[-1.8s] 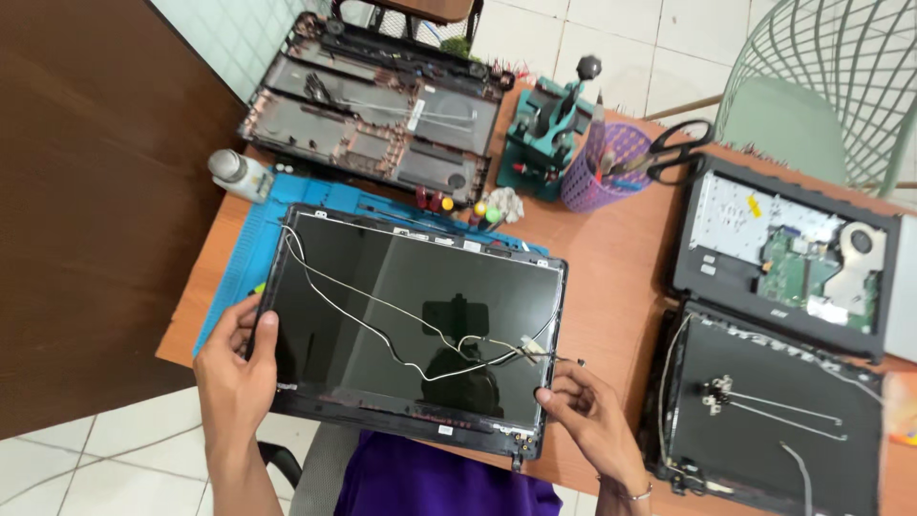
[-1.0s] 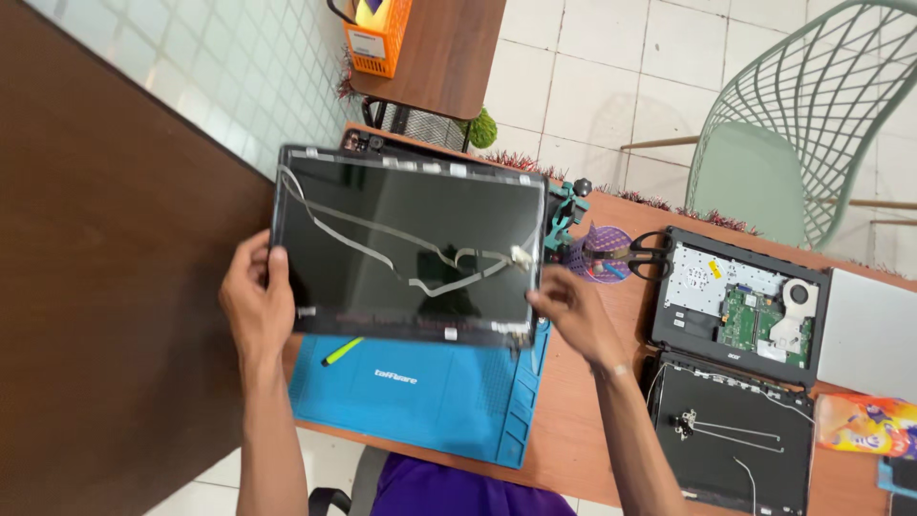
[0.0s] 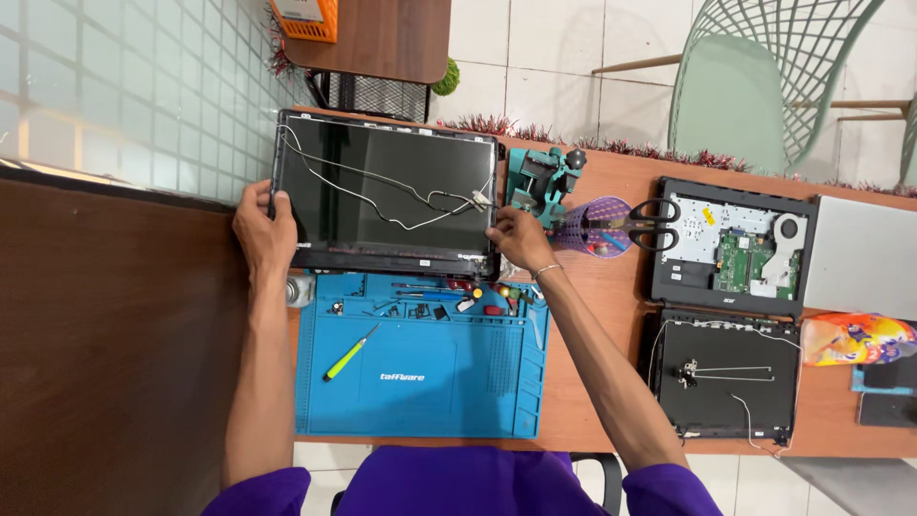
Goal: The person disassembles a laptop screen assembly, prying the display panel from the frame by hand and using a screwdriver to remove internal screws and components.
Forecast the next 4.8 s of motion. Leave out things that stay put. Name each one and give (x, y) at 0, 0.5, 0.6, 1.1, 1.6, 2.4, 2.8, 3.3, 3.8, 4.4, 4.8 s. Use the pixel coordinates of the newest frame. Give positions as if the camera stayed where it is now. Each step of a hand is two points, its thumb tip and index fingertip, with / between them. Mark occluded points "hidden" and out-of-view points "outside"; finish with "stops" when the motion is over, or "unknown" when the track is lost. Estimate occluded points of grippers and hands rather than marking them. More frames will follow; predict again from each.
left hand: (281, 194)/(274, 185) (284, 196)/(276, 187) (284, 195)/(276, 186) (288, 195)/(278, 189) (287, 199)/(282, 196) (289, 197)/(279, 188) (292, 199)/(278, 186) (318, 221)/(304, 200) (409, 291)/(408, 285) (542, 376)/(537, 374) (619, 403)/(611, 407)
right hand: (487, 231)/(494, 217) (487, 243)/(498, 231) (485, 242)/(496, 229) (489, 245)/(501, 228) (492, 248)/(506, 232) (490, 239)/(507, 225) (493, 241)/(508, 229) (517, 256)/(526, 234) (581, 304)/(581, 284) (653, 381)/(648, 379) (706, 423)/(693, 433)

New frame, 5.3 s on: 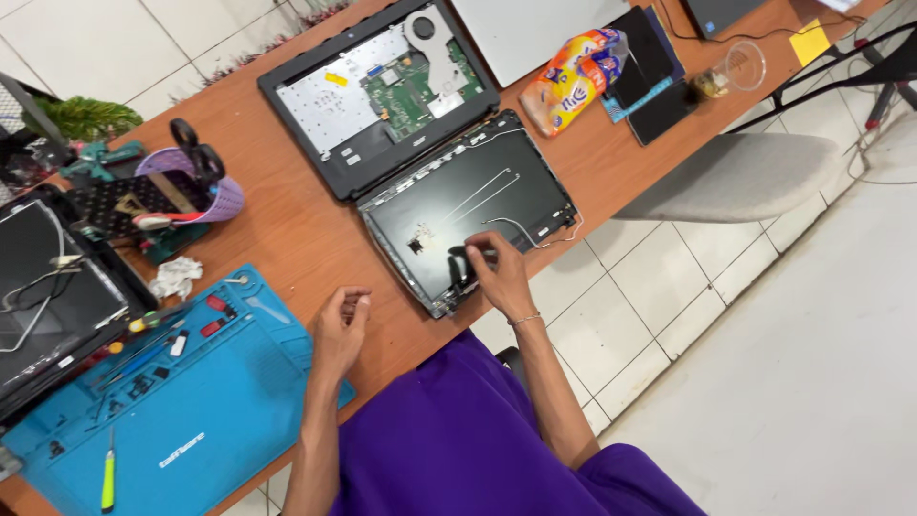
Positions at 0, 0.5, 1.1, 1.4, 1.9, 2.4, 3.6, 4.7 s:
matte laptop screen assembly with metal hinges: (468, 212) (460, 210) (462, 218) (462, 220) (454, 218) (399, 242) (282, 369) (287, 334)
left hand: (366, 296)/(367, 291) (408, 266)/(391, 251) (408, 252)/(393, 254) (402, 249)/(397, 258) (382, 248)/(382, 261) (297, 285)/(303, 296) (164, 437)/(166, 441) (167, 396)/(158, 395)
right hand: (469, 247)/(470, 243) (537, 206)/(559, 177) (554, 179)/(562, 164) (552, 176)/(559, 163) (548, 175)/(555, 164) (496, 200)/(498, 178) (356, 323)/(352, 301) (350, 304)/(352, 296)

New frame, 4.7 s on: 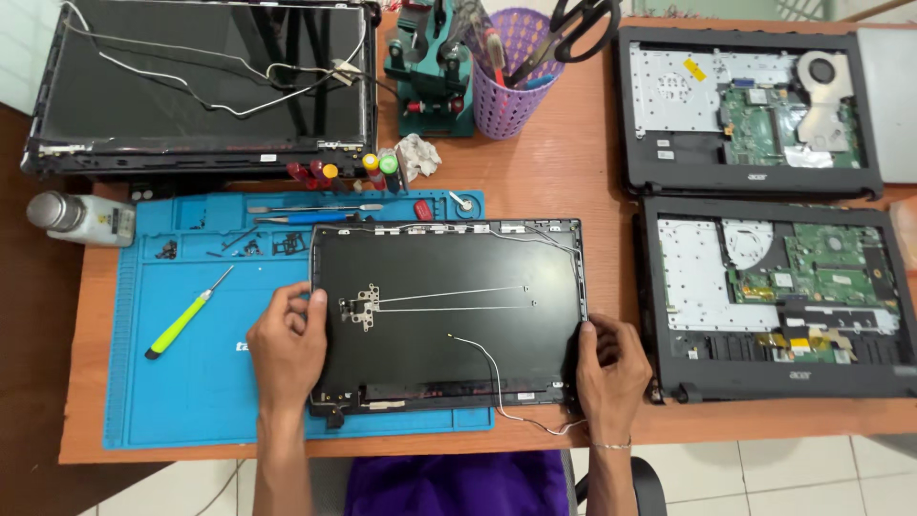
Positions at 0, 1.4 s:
left hand: (320, 292)/(309, 286) (374, 322)/(362, 283)
right hand: (590, 323)/(594, 315) (567, 320)/(583, 298)

